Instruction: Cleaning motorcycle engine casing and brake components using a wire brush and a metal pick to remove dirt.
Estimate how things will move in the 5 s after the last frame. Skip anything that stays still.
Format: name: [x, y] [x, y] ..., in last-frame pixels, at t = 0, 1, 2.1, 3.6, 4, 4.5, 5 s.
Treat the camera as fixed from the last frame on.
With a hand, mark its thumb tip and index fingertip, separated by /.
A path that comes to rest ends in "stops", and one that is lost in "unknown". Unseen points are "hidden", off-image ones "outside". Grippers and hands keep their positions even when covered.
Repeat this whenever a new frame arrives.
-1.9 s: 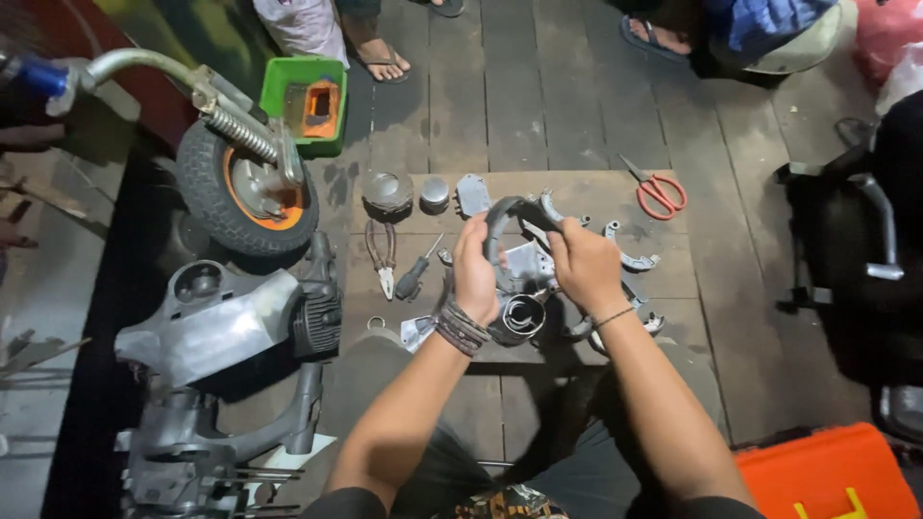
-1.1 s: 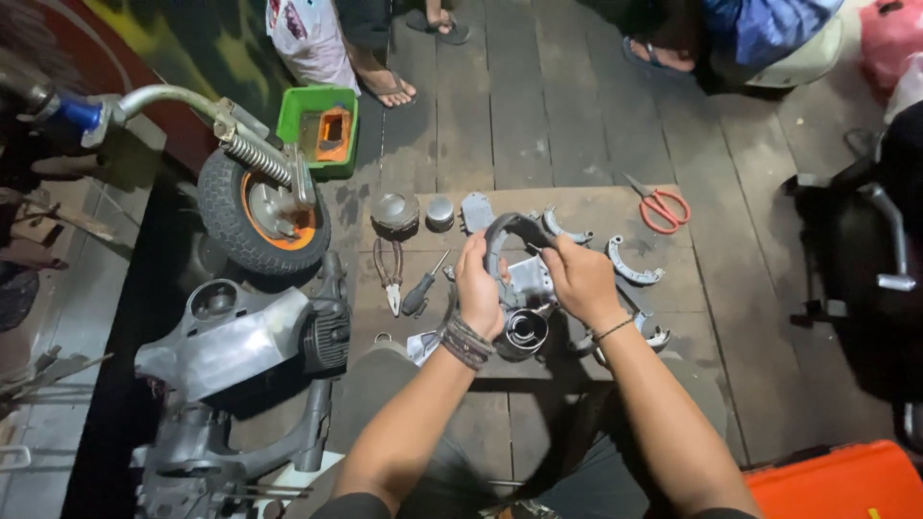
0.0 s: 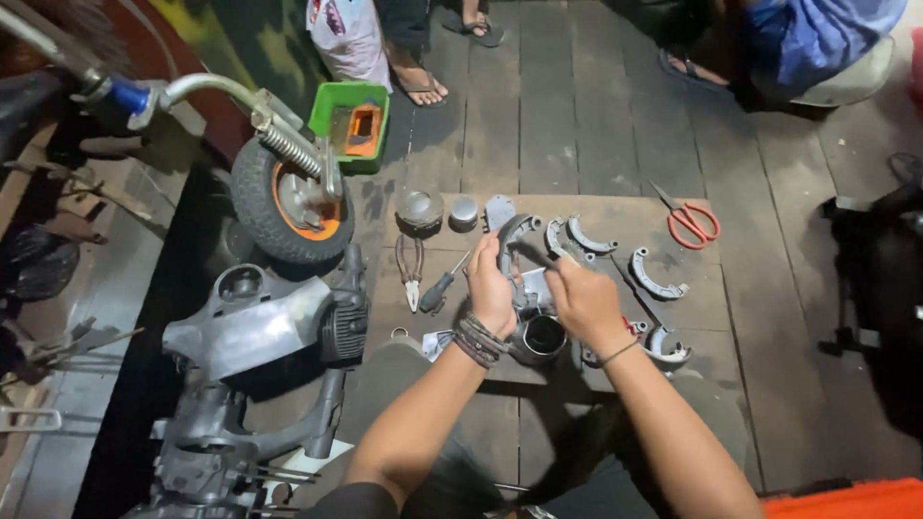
folded dark sandpaper: [532, 255] [551, 248] [527, 269] [571, 238] [560, 249] [585, 232] [582, 232]
right hand: [547, 275]/[561, 285] [565, 265]/[572, 277] [539, 290]/[547, 298] [585, 257]/[582, 277] [572, 268]/[574, 282] [595, 253]/[589, 261] [595, 249]/[595, 252]

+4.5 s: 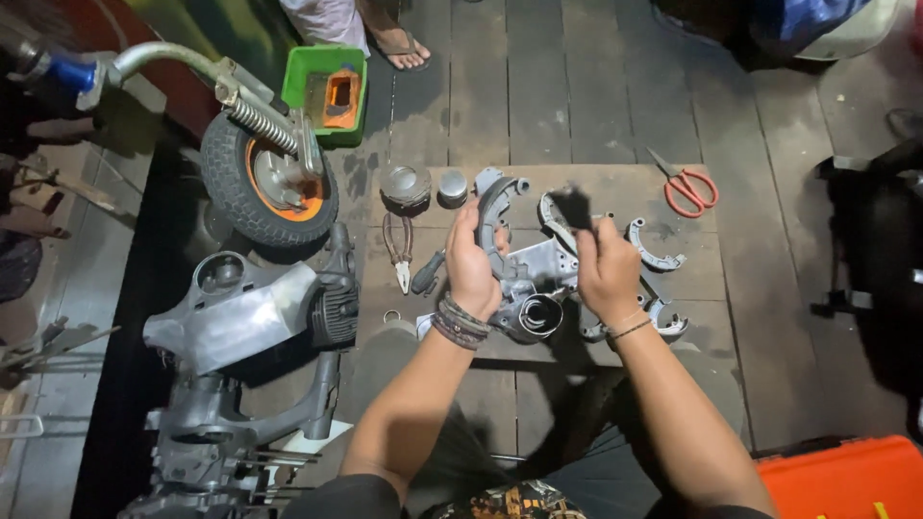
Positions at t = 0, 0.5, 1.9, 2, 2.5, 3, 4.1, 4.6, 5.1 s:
curved gray brake shoe: [487, 218] [503, 230] [491, 224] [507, 232] [505, 229] [516, 231] [510, 232] [497, 223] [493, 222]
folded dark sandpaper: [574, 209] [571, 209] [555, 227] [532, 241] [533, 244] [534, 247] [543, 239] [552, 229] [553, 232]
left hand: [469, 207]/[487, 195] [489, 214]/[508, 205] [474, 215]/[493, 206] [489, 223]/[505, 216] [488, 220]/[504, 206] [506, 226]/[520, 217] [490, 221]/[507, 214] [480, 210]/[490, 200] [474, 209]/[494, 198]
right hand: [584, 231]/[579, 240] [584, 227]/[584, 230] [571, 236]/[558, 228] [553, 249]/[543, 240] [554, 252]/[541, 245] [551, 255]/[538, 246] [553, 250]/[540, 256] [558, 243]/[541, 245] [561, 242]/[551, 245]

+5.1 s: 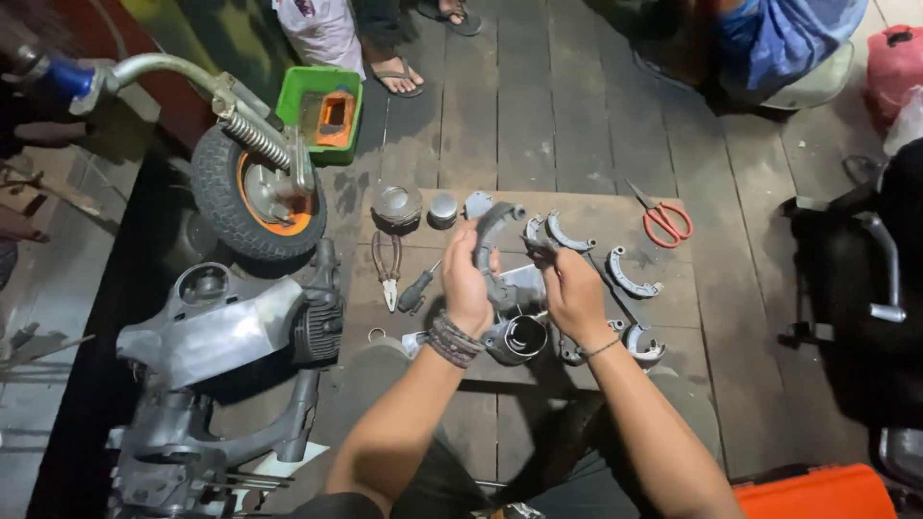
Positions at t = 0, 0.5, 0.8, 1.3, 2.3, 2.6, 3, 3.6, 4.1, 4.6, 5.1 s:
curved gray brake shoe: [485, 242] [478, 239] [500, 250] [504, 253] [492, 245] [489, 245] [509, 252] [508, 251] [509, 252] stops
folded dark sandpaper: [541, 254] [541, 247] [526, 257] [530, 259] [547, 247] [517, 254] [540, 241] [538, 243] [536, 244] [541, 243] [545, 243]
left hand: [466, 229]/[486, 219] [460, 228]/[480, 218] [485, 241]/[496, 232] [490, 245]/[500, 238] [478, 233]/[495, 224] [474, 231]/[489, 221] [500, 232]/[506, 232] [500, 234]/[502, 233] [499, 234]/[508, 239] [507, 238]/[511, 243] [502, 243]/[514, 246]
right hand: [549, 264]/[539, 266] [550, 263]/[545, 267] [531, 271]/[525, 269] [535, 267]/[526, 263] [546, 260]/[535, 268] [528, 269]/[535, 272] [526, 259]/[525, 266] [532, 267]/[528, 276] stops

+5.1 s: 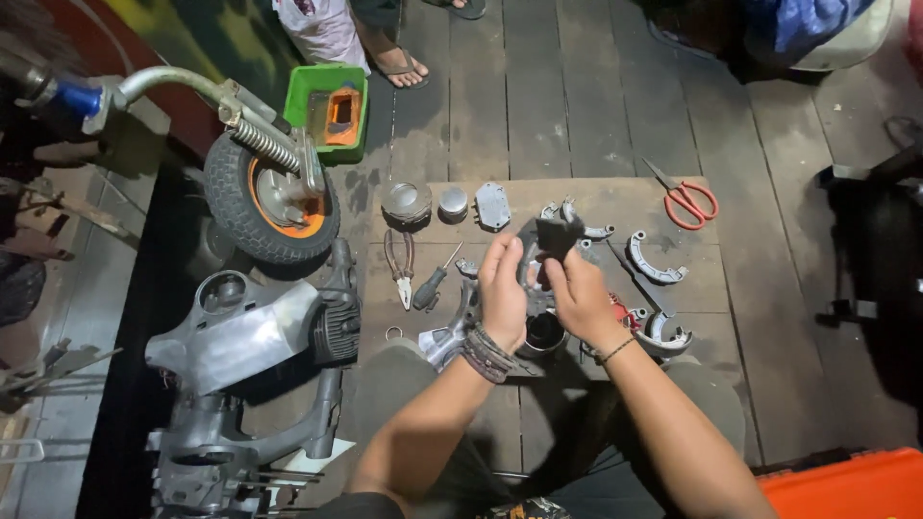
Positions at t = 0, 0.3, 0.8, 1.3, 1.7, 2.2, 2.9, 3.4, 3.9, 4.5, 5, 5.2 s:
curved gray brake shoe: [525, 252] [488, 234] [489, 236] [492, 235] [520, 248] [530, 257] [491, 235] [501, 239] [520, 253] [517, 248] [512, 245] [478, 232]
folded dark sandpaper: [558, 235] [549, 224] [540, 235] [537, 230] [555, 234] [553, 237] [529, 237] [542, 240] [552, 241] [550, 237] [544, 242] [551, 230]
left hand: [514, 238]/[526, 241] [471, 221]/[490, 216] [472, 225]/[490, 225] [475, 219]/[492, 223] [507, 232]/[518, 234] [520, 239]/[534, 241] [478, 224]/[493, 223] [486, 230]/[503, 225] [509, 239]/[519, 240] [505, 236]/[517, 234] [497, 232]/[507, 225] [457, 221]/[478, 206]

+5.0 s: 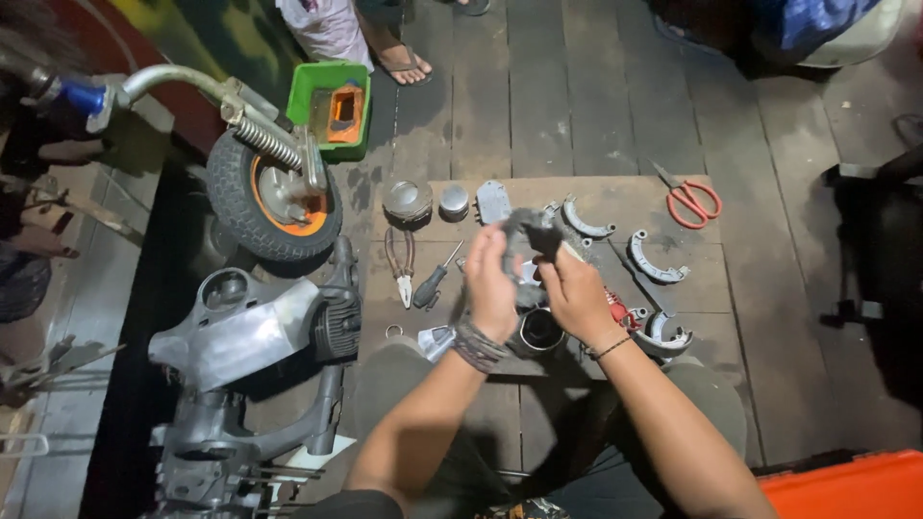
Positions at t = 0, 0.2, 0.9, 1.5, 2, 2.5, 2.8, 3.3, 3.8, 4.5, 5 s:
curved gray brake shoe: [512, 244] [477, 230] [496, 219] [536, 243] [536, 250] [532, 247] [513, 222] [516, 225] [511, 226] [527, 247] [531, 242]
folded dark sandpaper: [544, 241] [551, 228] [561, 218] [595, 231] [584, 235] [573, 238] [579, 223] [560, 232] [571, 228] [559, 243] [561, 238]
left hand: [497, 230]/[507, 223] [457, 219]/[478, 204] [495, 227]/[498, 211] [530, 255]/[529, 238] [543, 255]/[538, 243] [540, 253]/[538, 241] [510, 231]/[508, 219] [515, 234]/[515, 225] [516, 235]/[510, 223] [544, 249]/[537, 238] [542, 249]/[534, 238]
right hand: [544, 263]/[539, 270] [556, 255]/[564, 265] [571, 252]/[562, 267] [607, 249]/[599, 245] [600, 251]/[585, 247] [597, 247]/[585, 237] [600, 237]/[589, 227] [591, 243]/[578, 231] [598, 240]/[582, 229] [583, 250]/[569, 240] [581, 246]/[565, 239]

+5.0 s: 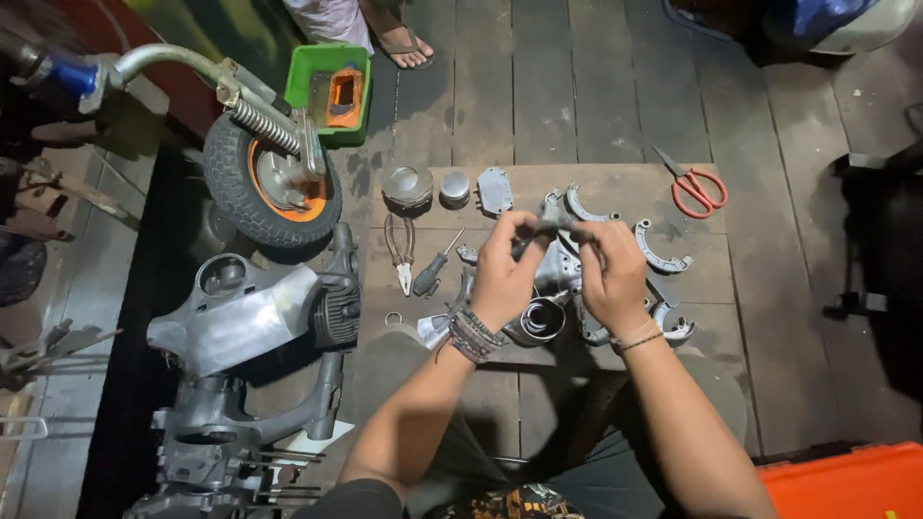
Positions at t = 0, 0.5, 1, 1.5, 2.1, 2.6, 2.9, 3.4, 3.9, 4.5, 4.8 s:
left hand: [544, 238]/[537, 226] [535, 239]/[535, 225] [539, 237]/[538, 224] [531, 232]/[529, 220] [529, 232]/[527, 220] [529, 232]/[526, 221] [538, 238]/[537, 226] [546, 239]/[545, 224] [535, 233]/[532, 219] stops
right hand: [585, 235]/[568, 227] [583, 238]/[567, 234] [587, 236]/[573, 233] [589, 231]/[578, 231] [591, 233]/[577, 233] [589, 233]/[575, 235] [582, 241]/[567, 238] [592, 234]/[576, 232] [586, 234]/[569, 233] [593, 232]/[586, 227] [600, 234]/[586, 230]

